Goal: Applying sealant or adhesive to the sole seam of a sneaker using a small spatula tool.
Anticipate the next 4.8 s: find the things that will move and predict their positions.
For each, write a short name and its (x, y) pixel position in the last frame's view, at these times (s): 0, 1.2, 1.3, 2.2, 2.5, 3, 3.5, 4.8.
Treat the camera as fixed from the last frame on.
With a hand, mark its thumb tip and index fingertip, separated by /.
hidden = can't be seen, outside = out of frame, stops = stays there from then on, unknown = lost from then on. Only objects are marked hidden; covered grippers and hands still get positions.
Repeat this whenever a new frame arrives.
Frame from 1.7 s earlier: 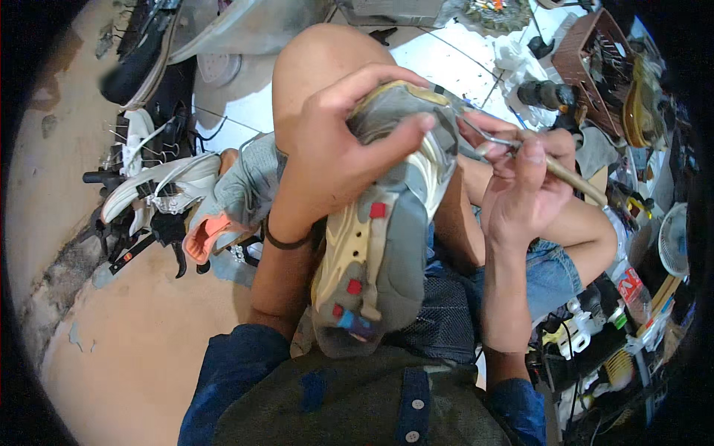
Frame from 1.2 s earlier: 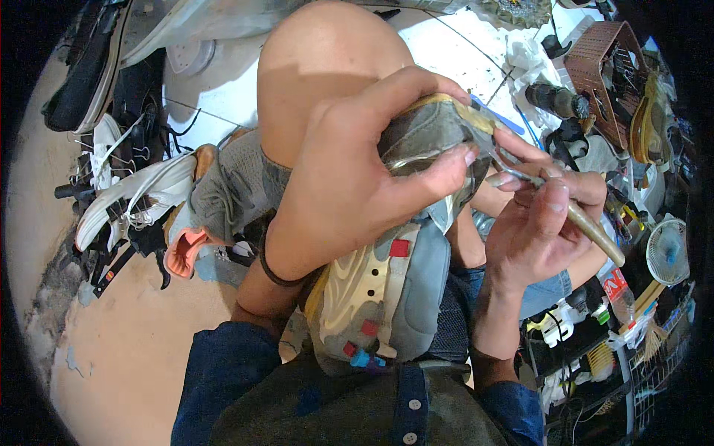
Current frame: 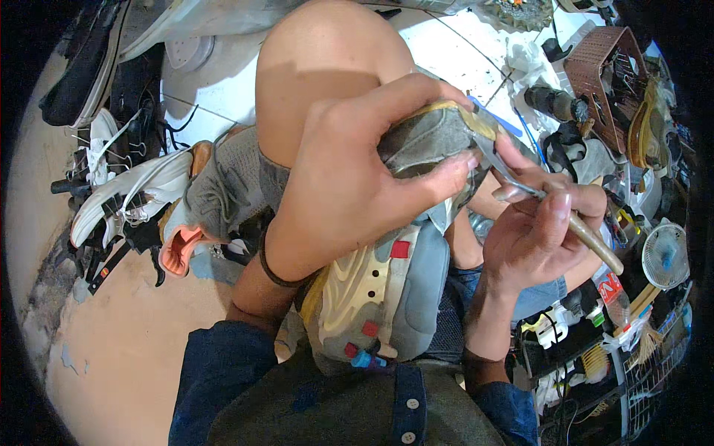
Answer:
grey and cream sneaker: (393, 248) (397, 255) (399, 254) (398, 256) (399, 257) (401, 257) (396, 252) (358, 297)
small wooden-handled spatula: (549, 201) (555, 217) (560, 219) (558, 207) (568, 219) (565, 219) (565, 197) (562, 368)
left hand: (453, 161)/(454, 110) (449, 157)/(454, 107) (450, 161)/(454, 109) (444, 153)/(451, 103) (450, 158)/(452, 114) (447, 159)/(453, 109) (442, 155)/(447, 104) (540, 321)/(555, 302)
right hand: (567, 196)/(555, 195) (575, 194)/(558, 203) (574, 198)/(560, 206) (549, 162)/(544, 182) (580, 190)/(557, 199) (564, 178)/(556, 200) (560, 160)/(556, 161) (548, 360)/(570, 349)

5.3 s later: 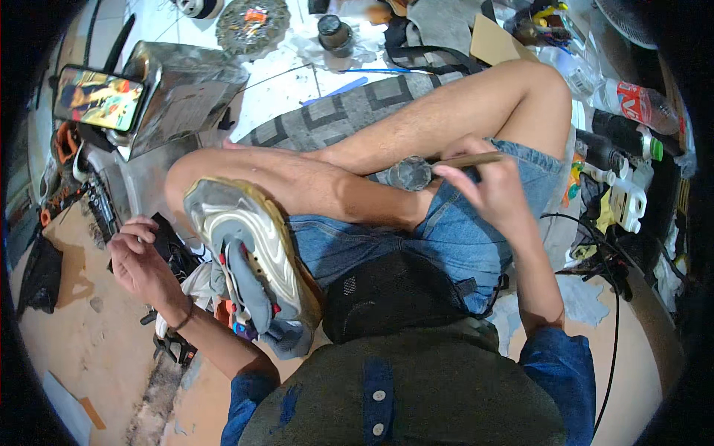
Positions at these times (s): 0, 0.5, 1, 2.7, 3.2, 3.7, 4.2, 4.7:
grey and cream sneaker: (254, 265) (254, 265) (254, 265) (267, 252) (263, 252) (262, 255) (263, 250) (278, 232)
small wooden-handled spatula: (460, 162) (430, 168) (439, 152) (264, 137) (264, 128) (267, 135) (259, 134) (298, 126)
left hand: (115, 244)/(140, 235) (113, 245)/(133, 242) (114, 278)/(134, 261) (167, 188)/(193, 214) (159, 194)/(194, 204) (157, 199)/(190, 203) (164, 192)/(194, 201) (208, 180)/(231, 174)
right hand: (442, 168)/(455, 154) (420, 176)/(436, 172) (423, 169)/(436, 165) (246, 136)/(260, 136) (243, 137)/(255, 129) (251, 144)/(260, 136) (237, 152)/(245, 142) (281, 129)/(289, 127)

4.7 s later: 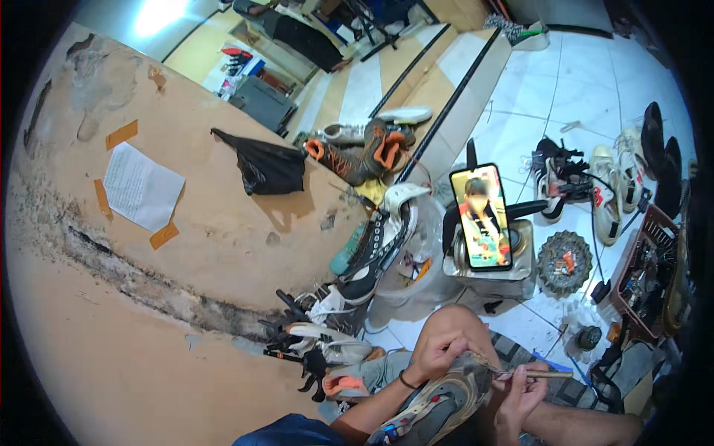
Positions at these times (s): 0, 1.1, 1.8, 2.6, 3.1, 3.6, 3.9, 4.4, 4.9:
small wooden-handled spatula: (531, 374) (528, 357) (527, 366) (529, 379) (531, 375) (530, 356) (528, 368) (514, 385) (511, 378)
left hand: (466, 342)/(475, 351) (456, 330)/(455, 341) (458, 329)/(458, 341) (456, 328)/(455, 339) (459, 330)/(458, 342) (453, 331)/(452, 341) (451, 332)/(450, 341) (450, 335)/(451, 342) (442, 333)/(449, 344)
right hand: (524, 366)/(527, 368) (523, 353)/(517, 353) (513, 362)/(514, 358) (513, 372)/(521, 368) (514, 367)/(522, 365) (507, 356)/(510, 354) (504, 368)/(509, 360) (498, 382)/(503, 376) (500, 381)/(505, 377)

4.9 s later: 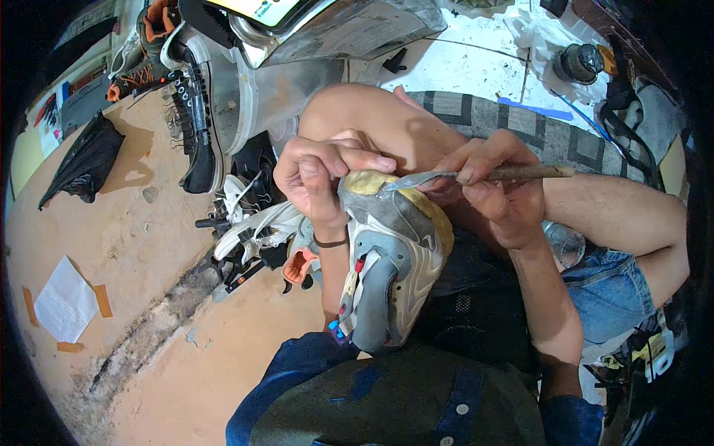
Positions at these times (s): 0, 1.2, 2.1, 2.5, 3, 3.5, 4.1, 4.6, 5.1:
grey and cream sneaker: (390, 259) (393, 253) (401, 251) (397, 252) (401, 258) (403, 259) (392, 244) (397, 280) (417, 399)
small wooden-handled spatula: (482, 175) (516, 202) (513, 164) (511, 167) (511, 154) (443, 135) (580, 181) (619, 254) (473, 397)
left hand: (293, 168)/(335, 166) (318, 151)/(348, 153) (327, 145)/(353, 152) (320, 145)/(350, 152) (321, 148)/(351, 154) (345, 135)/(363, 133) (334, 123)/(358, 110) (340, 168)/(364, 163) (289, 194)/(315, 204)
right hand: (462, 187)/(469, 175) (486, 196)/(495, 179) (475, 149)/(478, 158) (475, 155)/(476, 158) (476, 146)/(478, 146) (382, 178)/(412, 133) (551, 167)/(527, 168) (592, 259)/(563, 244) (409, 411)/(423, 399)

